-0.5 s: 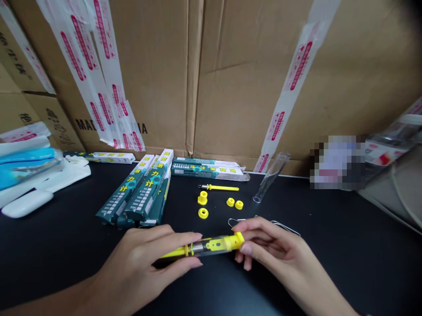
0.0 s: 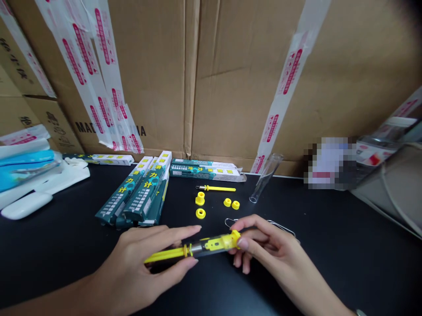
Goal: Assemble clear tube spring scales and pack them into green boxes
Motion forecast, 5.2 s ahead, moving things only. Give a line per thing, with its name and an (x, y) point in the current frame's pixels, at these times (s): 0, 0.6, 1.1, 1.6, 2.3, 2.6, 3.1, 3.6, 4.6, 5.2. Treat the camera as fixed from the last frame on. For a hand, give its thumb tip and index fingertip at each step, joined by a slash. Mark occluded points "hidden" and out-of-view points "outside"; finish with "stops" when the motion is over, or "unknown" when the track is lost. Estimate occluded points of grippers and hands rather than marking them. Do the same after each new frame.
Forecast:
clear tube spring scale with yellow rod: (191, 250) (190, 253) (203, 258) (191, 256) (189, 249) (190, 250) (189, 244) (187, 246) (188, 250) (188, 244)
yellow flanged end cap: (231, 241) (228, 241) (226, 249) (228, 244) (228, 236) (229, 237) (225, 230) (224, 235) (226, 238) (224, 233)
small yellow nut: (235, 205) (235, 205) (235, 205) (235, 205) (235, 205) (236, 205) (236, 226) (235, 231) stops
left hand: (188, 253)/(199, 231) (182, 249)/(200, 243) (173, 274)/(201, 266) (189, 259)/(204, 248) (186, 249)/(194, 249) (187, 251)/(197, 248) (184, 247)/(195, 241) (185, 250)/(197, 245) (187, 253)/(199, 245) (185, 248)/(196, 238)
right hand: (232, 236)/(230, 235) (228, 247)/(227, 232) (224, 253)/(223, 244) (226, 247)/(224, 238) (246, 214)/(240, 205) (236, 210)/(233, 203) (233, 225)/(229, 221) (232, 236)/(228, 226) (236, 233)/(229, 236) (234, 237)/(231, 228)

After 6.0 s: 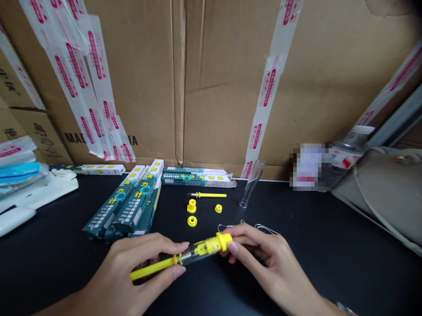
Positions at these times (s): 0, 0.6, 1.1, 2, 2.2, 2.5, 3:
clear tube spring scale with yellow rod: (178, 260) (181, 272) (178, 263) (177, 263) (177, 267) stops
yellow flanged end cap: (216, 244) (222, 261) (217, 248) (216, 248) (216, 252) (217, 249) (214, 247)
small yellow nut: (227, 240) (235, 260) (228, 244) (227, 244) (228, 248) (229, 244) (228, 240)
left hand: (177, 261)/(189, 250) (181, 275)/(190, 260) (179, 265)/(191, 252) (178, 266)/(187, 253) (182, 268)/(188, 255) (180, 268)/(187, 260) (171, 274)/(188, 257)
right hand: (224, 241)/(218, 245) (227, 242)/(228, 258) (230, 242)/(224, 253) (222, 247)/(217, 239) (221, 252)/(216, 243) (223, 249)/(219, 236) (221, 248)/(214, 234)

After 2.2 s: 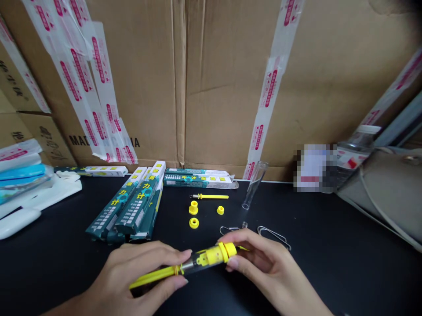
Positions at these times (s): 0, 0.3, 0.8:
left hand: (184, 270)/(189, 257) (182, 270)/(189, 262) (172, 276)/(190, 259)
right hand: (223, 255)/(218, 245) (225, 252)/(221, 239) (223, 251)/(216, 236)

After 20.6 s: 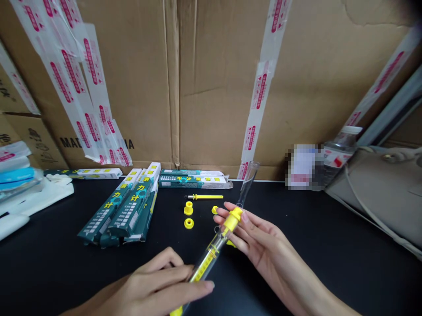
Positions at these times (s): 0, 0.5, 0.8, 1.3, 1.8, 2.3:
right hand: (238, 210)/(223, 204) (239, 214)/(230, 200) (239, 212)/(231, 198) (235, 213)/(227, 202) (234, 216)/(226, 203) (235, 215)/(226, 206)

